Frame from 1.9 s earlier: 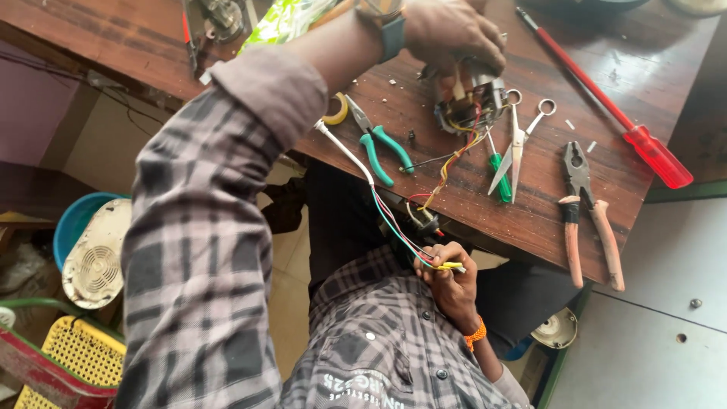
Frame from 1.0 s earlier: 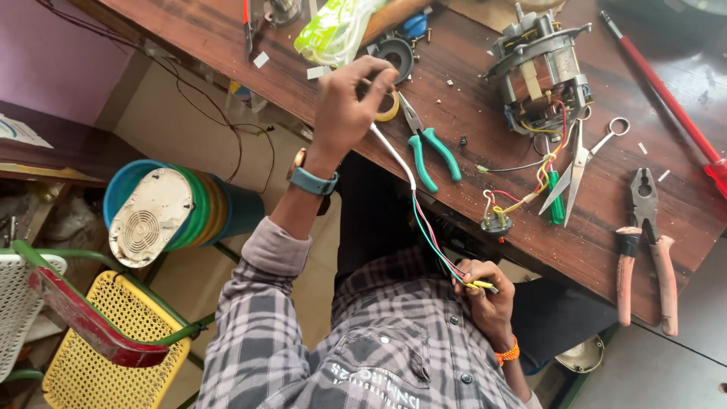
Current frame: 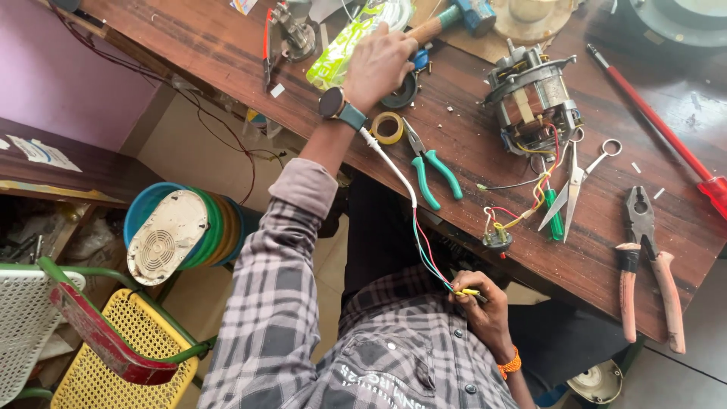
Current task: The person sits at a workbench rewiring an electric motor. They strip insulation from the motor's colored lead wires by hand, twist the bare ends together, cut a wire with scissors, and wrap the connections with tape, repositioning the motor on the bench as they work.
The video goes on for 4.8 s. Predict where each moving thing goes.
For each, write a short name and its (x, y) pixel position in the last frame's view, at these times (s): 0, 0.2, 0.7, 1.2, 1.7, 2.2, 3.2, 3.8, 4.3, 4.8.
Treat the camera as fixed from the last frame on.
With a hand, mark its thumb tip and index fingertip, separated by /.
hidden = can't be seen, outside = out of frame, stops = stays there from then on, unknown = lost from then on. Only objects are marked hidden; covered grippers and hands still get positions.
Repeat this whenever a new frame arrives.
electric motor with lead wires: (532, 100) (532, 100) (532, 100) (532, 100) (532, 100) (530, 102) (522, 101) stops
white power cord with colored wires: (402, 180) (403, 181) (404, 178) (404, 181) (390, 169) (376, 156) (384, 166) (386, 167) (412, 191) (413, 185)
black plastic ring: (402, 93) (402, 90) (398, 43) (442, 14) (427, 10) (414, 7) stops
left hand: (413, 67)/(411, 50) (403, 70)/(413, 52) (396, 14)/(395, 7) (466, 24)/(460, 5) (478, 202)/(490, 171) (441, 191)/(438, 185) (499, 178)/(527, 158) (467, 180)/(464, 161) (475, 162)/(494, 149) (483, 144)/(489, 134)
right hand: (458, 295)/(456, 289) (463, 295)/(461, 288) (461, 291)/(459, 287) (472, 294)/(469, 285) (472, 310)/(465, 300) (456, 304)/(452, 296) (462, 292)/(463, 289) (480, 297)/(477, 289) (482, 299)/(478, 291) (483, 291)/(479, 284)

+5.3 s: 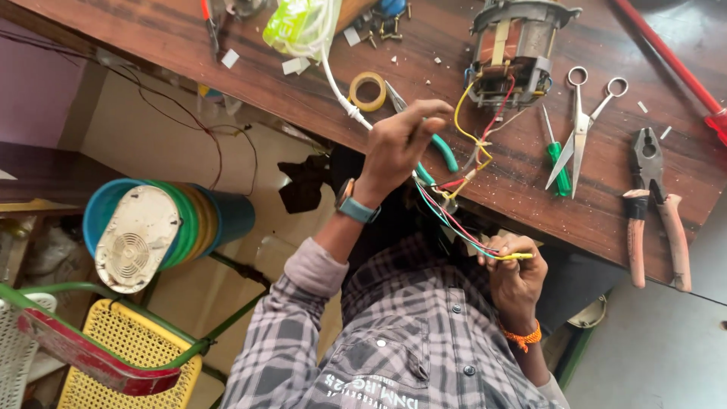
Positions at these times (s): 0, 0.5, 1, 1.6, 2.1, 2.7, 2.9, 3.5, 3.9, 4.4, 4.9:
white power cord with colored wires: (361, 119) (381, 152) (383, 152) (380, 150) (386, 143) (388, 148) (383, 152) (374, 139) (360, 118) (365, 126) (364, 127)
left hand: (442, 119)/(445, 101) (430, 242)/(428, 231) (425, 241)/(426, 236) (459, 243)/(465, 235) (392, 209)/(394, 204) (461, 251)/(466, 239) (437, 232)/(440, 224) (467, 144)/(465, 112) (425, 108)/(428, 92) (449, 135)/(448, 118) (443, 133)/(449, 117)
right hand: (512, 263)/(501, 254) (454, 285)/(451, 277) (510, 242)/(499, 241) (499, 257)/(484, 250) (499, 271)/(494, 264) (527, 253)/(512, 260) (519, 242)/(509, 250) (508, 244)/(516, 232) (549, 169)/(544, 161) (487, 156)/(490, 141) (467, 132)/(470, 121)

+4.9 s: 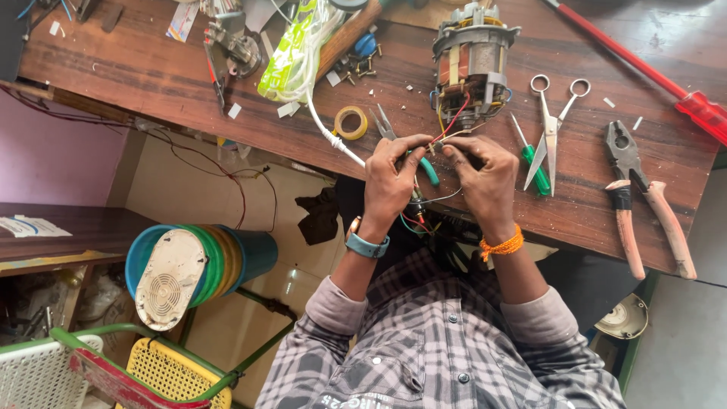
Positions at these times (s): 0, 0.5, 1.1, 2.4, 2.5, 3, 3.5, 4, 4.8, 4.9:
white power cord with colored wires: (350, 153) (346, 152) (372, 177) (355, 179) (352, 177) (368, 172) (372, 172) (357, 163) (352, 150) (353, 150)
left hand: (423, 150)/(427, 135) (424, 152)/(418, 118) (364, 151)/(358, 133) (305, 231)/(284, 226) (295, 225)/(292, 220) (356, 215)/(380, 222) (352, 203)/(352, 200) (436, 157)/(439, 139) (428, 149)/(431, 141) (429, 151)/(431, 143)
right hand: (444, 147)/(445, 137) (435, 147)/(437, 137) (446, 155)/(444, 145) (437, 266)/(432, 247) (454, 285)/(447, 279) (496, 247)/(487, 240) (457, 247)/(463, 241) (473, 162)/(485, 145) (448, 146)/(448, 130) (448, 145)/(450, 132)

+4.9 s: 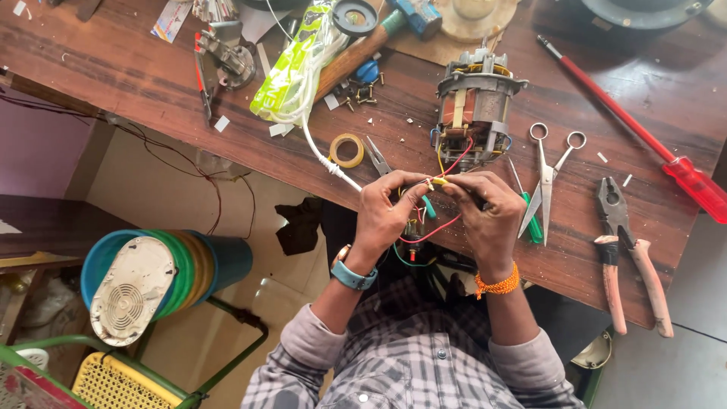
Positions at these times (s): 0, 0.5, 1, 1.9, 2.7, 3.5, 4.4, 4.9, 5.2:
left hand: (425, 187)/(427, 178) (422, 189)/(427, 178) (421, 182)/(430, 181) (418, 180)/(425, 171) (420, 184)/(424, 174) (421, 189)/(427, 175) (425, 194)/(427, 179) (419, 196)/(419, 174) (417, 183)/(419, 162)
right hand: (445, 184)/(449, 172) (439, 188)/(441, 177) (438, 181)/(442, 172) (430, 178)/(433, 172) (434, 182)/(430, 175) (435, 187)/(436, 182) (448, 197)/(451, 186) (446, 239)/(448, 225) (621, 221)/(619, 214)

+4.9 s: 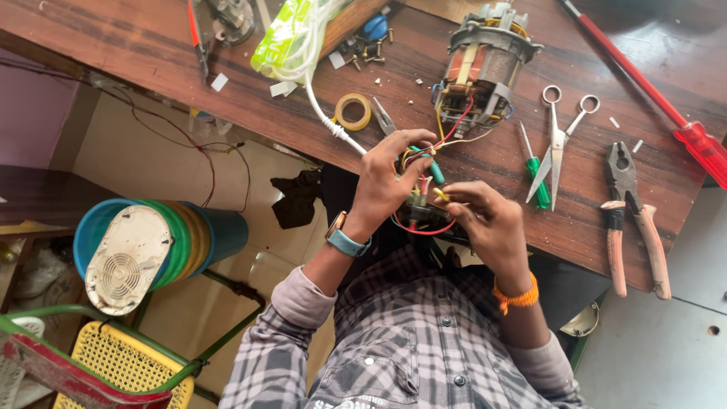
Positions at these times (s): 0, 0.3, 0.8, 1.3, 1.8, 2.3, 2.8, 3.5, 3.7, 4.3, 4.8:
steel scissors: (558, 139) (558, 139) (558, 139) (558, 139) (558, 139) (558, 139) (558, 139) (639, 138) (723, 172) (463, 226) (467, 223)
left hand: (427, 160)/(428, 136) (425, 147)/(428, 124) (426, 154)/(432, 131) (425, 150)/(438, 140) (435, 151)/(441, 138) (446, 156)/(445, 149) (436, 158)/(442, 143) (434, 138)/(440, 133) (445, 147)/(449, 154) (438, 147)/(448, 152) (438, 151)/(454, 154)
right hand: (453, 204)/(454, 190) (628, 187)/(627, 180) (613, 230)/(643, 202) (618, 143)/(582, 127) (620, 138)/(616, 120) (583, 254)/(640, 209) (600, 163)/(589, 141) (666, 149)/(672, 140) (710, 185)/(721, 163) (463, 242)/(453, 213) (465, 240)/(454, 216)

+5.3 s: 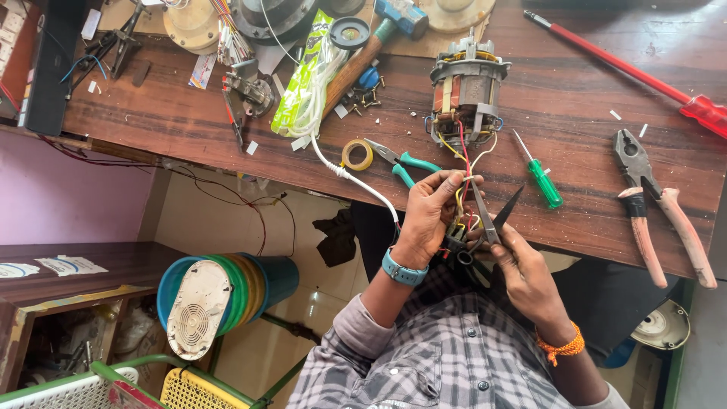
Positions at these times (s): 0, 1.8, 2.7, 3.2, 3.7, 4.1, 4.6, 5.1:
white power cord with colored wires: (373, 193) (373, 193) (373, 193) (417, 187) (418, 170) (403, 167) stops
steel scissors: (488, 227) (623, 144) (583, 148) stops
left hand: (455, 174)/(466, 174) (337, 103)/(326, 84) (456, 204)/(424, 163) (398, 172)/(409, 161) (405, 184)/(408, 160) (424, 202)/(419, 180) (416, 187)/(410, 167) (413, 194)/(400, 169)
right hand: (493, 243)/(480, 218) (635, 162)/(626, 152) (488, 249)/(481, 237) (551, 246)/(544, 233) (575, 215)/(627, 198) (562, 229)/(584, 232) (579, 207)/(592, 205) (556, 183)/(560, 177)

